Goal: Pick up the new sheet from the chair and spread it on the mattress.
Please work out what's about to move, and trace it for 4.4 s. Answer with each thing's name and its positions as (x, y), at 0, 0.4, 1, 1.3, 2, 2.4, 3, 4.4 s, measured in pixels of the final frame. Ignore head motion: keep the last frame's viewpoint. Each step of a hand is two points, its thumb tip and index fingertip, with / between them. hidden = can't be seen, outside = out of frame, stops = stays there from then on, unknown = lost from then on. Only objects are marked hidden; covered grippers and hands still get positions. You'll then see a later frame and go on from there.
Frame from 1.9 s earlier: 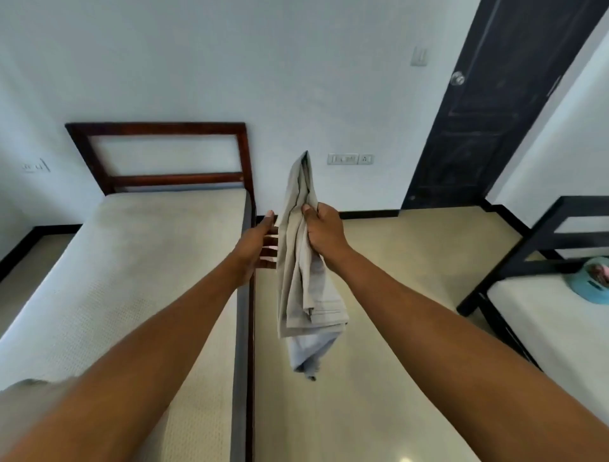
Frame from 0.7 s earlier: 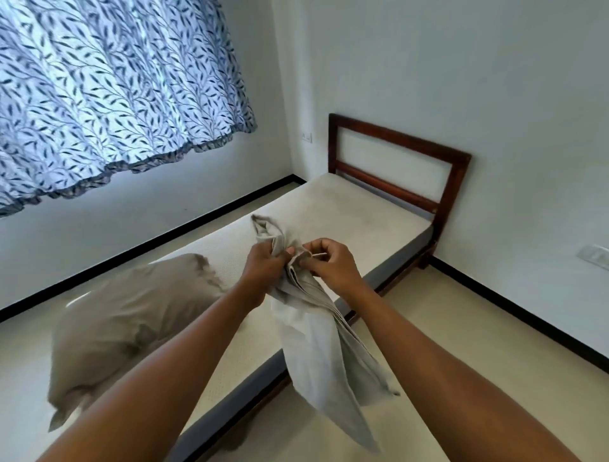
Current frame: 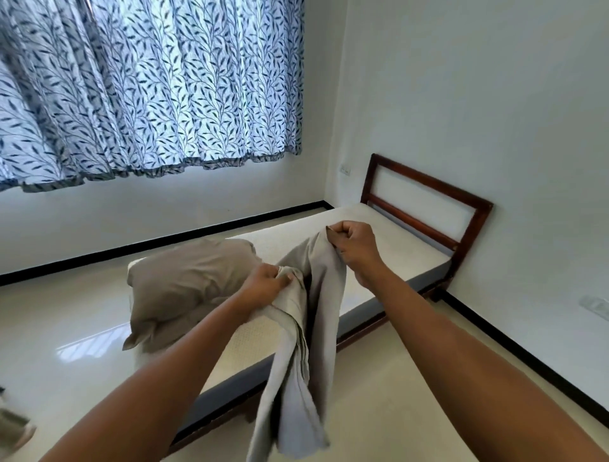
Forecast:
light grey bed sheet: (304, 333) (299, 372) (370, 394) (390, 394) (369, 338) (354, 337) (362, 382) (350, 394)
left hand: (290, 275)/(283, 288) (311, 269)/(303, 284) (361, 248)/(354, 247) (362, 267)/(359, 266) (279, 312)/(279, 326) (269, 242)/(273, 246) (259, 244)/(257, 255) (334, 257)/(341, 244)
right hand: (326, 231)/(326, 238) (317, 223)/(318, 230) (349, 221)/(352, 226) (354, 246)/(357, 249) (427, 196)/(424, 199) (454, 206)/(448, 222) (383, 276)/(415, 284) (338, 275)/(343, 284)

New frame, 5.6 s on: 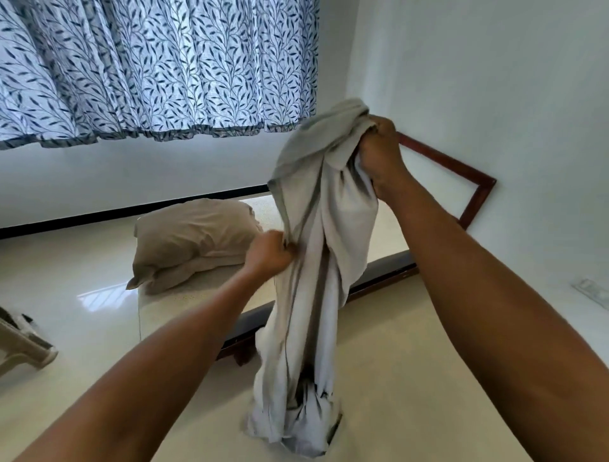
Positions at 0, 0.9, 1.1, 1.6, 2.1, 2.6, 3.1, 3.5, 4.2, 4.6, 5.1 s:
light grey bed sheet: (312, 271) (318, 268) (323, 277) (323, 286) (310, 281) (326, 272) (315, 290) (332, 268) (385, 218) (378, 200) (375, 191)
left hand: (297, 245)/(288, 252) (286, 271)/(285, 270) (323, 249)/(313, 242) (267, 215)/(273, 223) (301, 156)/(302, 151) (323, 226)/(332, 214) (343, 180)/(340, 179) (346, 286)/(344, 260) (393, 165)/(389, 172) (379, 162)/(380, 165) (375, 172)/(375, 174)
right hand: (352, 134)/(336, 136) (349, 143)/(345, 141) (348, 158)/(344, 157) (363, 181)/(356, 185) (353, 187)/(347, 193) (368, 135)/(345, 143) (327, 227)/(331, 213) (380, 166)/(377, 168) (452, 211)/(444, 216) (427, 191)/(424, 199) (414, 183)/(414, 188)

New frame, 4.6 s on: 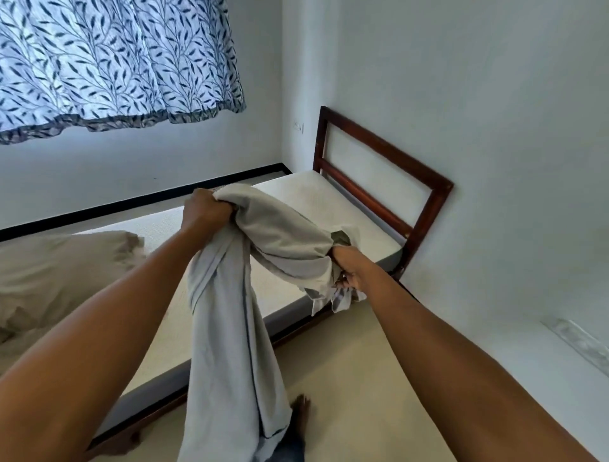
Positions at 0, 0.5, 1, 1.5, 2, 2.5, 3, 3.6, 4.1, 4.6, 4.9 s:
light grey bed sheet: (228, 276) (268, 233) (292, 201) (301, 199) (279, 192) (263, 196) (219, 193) (238, 217) (234, 219) (230, 214) (246, 212)
left hand: (227, 207)/(226, 214) (273, 194)/(271, 198) (301, 164)/(298, 166) (305, 201)/(299, 203) (269, 194)/(260, 194) (244, 182)/(236, 194) (176, 195)/(171, 193) (197, 270)/(176, 257) (183, 243)/(175, 240) (176, 258)/(172, 260) (237, 236)/(238, 235)
right hand: (321, 247)/(321, 256) (335, 204)/(337, 210) (344, 178)/(344, 178) (297, 195)/(294, 196) (303, 177)/(298, 193) (242, 184)/(236, 192) (257, 178)/(245, 181) (207, 237)/(209, 242) (185, 295)/(185, 294) (226, 256)/(228, 261) (274, 232)/(275, 233)

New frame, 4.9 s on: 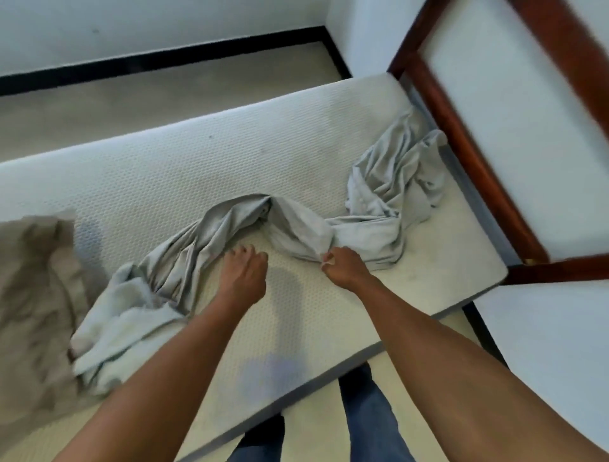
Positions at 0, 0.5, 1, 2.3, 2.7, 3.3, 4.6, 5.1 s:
light grey bed sheet: (271, 217) (331, 236) (367, 205) (370, 192) (377, 195) (410, 216) (395, 246) (404, 241)
left hand: (252, 280)/(255, 272) (287, 246)/(284, 239) (368, 177)/(353, 172) (363, 155)/(359, 146) (389, 239)/(395, 236) (443, 317)/(443, 316) (394, 370)/(394, 371) (420, 278)/(415, 280)
right hand: (323, 267)/(325, 264) (366, 242)/(366, 218) (430, 197)/(431, 214) (454, 234)/(440, 252) (486, 196)/(474, 202) (481, 224)/(478, 225) (474, 317)/(476, 318) (468, 267)/(469, 269)

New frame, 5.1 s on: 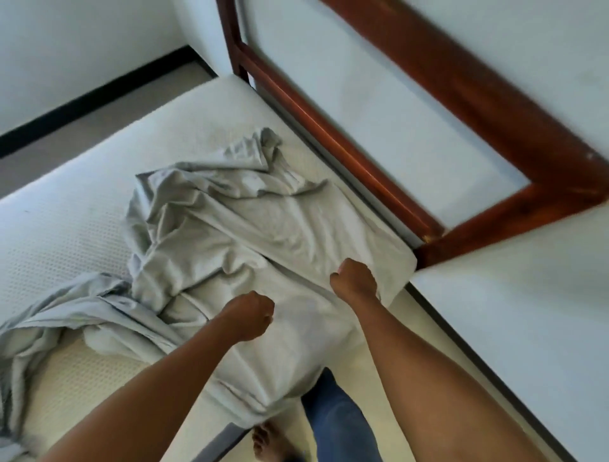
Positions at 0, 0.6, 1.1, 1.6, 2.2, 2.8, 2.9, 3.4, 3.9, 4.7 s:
light grey bed sheet: (243, 271) (243, 240) (242, 243) (203, 199) (220, 221) (233, 216) (230, 208) (206, 217) (226, 200) (213, 184)
left hand: (270, 313)/(270, 315) (192, 171)/(189, 165) (184, 182)/(177, 187) (142, 156)/(134, 143) (205, 231)/(213, 231) (195, 171)/(195, 166) (169, 153)/(173, 149) (149, 175)/(121, 144) (192, 167)/(195, 159) (126, 135)/(128, 132)
right hand: (338, 276)/(341, 279) (288, 206)/(284, 200) (251, 160)/(265, 162) (238, 64)/(242, 62) (257, 102)/(256, 108) (271, 115)/(263, 113) (271, 111)/(267, 110) (230, 172)/(230, 150) (283, 148)/(291, 147) (244, 85)/(245, 97)

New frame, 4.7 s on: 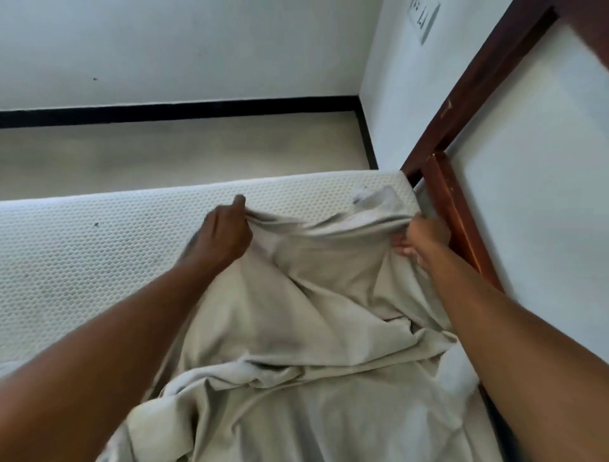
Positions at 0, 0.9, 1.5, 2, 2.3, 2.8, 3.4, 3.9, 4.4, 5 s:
light grey bed sheet: (304, 343) (267, 324) (302, 382) outside outside outside (309, 451) (252, 452) outside outside
left hand: (237, 217)/(242, 213) (316, 364)/(319, 341) outside outside outside outside outside outside outside outside
right hand: (417, 212)/(406, 220) (356, 344)/(360, 329) outside outside outside outside outside outside outside outside

